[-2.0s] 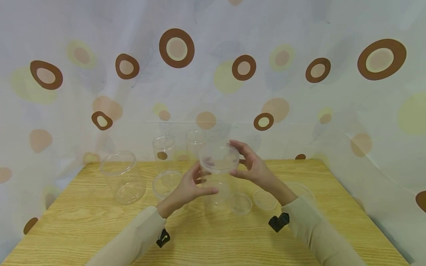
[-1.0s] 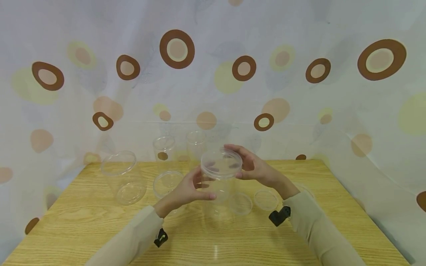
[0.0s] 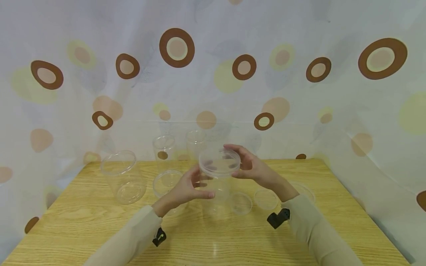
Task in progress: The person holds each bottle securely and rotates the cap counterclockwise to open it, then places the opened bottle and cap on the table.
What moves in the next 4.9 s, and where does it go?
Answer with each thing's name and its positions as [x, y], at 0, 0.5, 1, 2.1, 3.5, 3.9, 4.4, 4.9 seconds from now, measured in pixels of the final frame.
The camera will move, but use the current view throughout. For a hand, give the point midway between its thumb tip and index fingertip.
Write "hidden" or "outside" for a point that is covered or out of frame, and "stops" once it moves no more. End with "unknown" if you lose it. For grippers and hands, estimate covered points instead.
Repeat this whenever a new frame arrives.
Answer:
clear round plastic screw lid: [220, 161] [216, 155] [218, 158] [217, 157] [219, 158] [220, 160] [228, 151] [255, 143]
right hand: [232, 158] [233, 153] [230, 156] [231, 156] [230, 157] [231, 157] [239, 148] [263, 143]

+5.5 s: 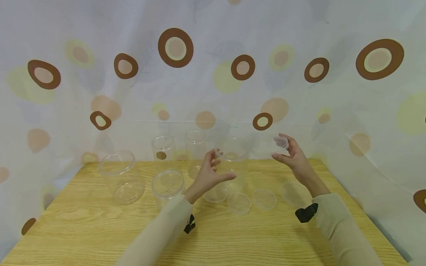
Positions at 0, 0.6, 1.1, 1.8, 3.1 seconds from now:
large clear plastic jar: [232, 171] [242, 165] stops
clear round plastic screw lid: [273, 146] [277, 159] [274, 169] [270, 175] [269, 179]
left hand: [231, 159] [240, 156] [242, 159] [241, 161] [231, 152]
right hand: [279, 144] [275, 156] [270, 163] [265, 169] [271, 160]

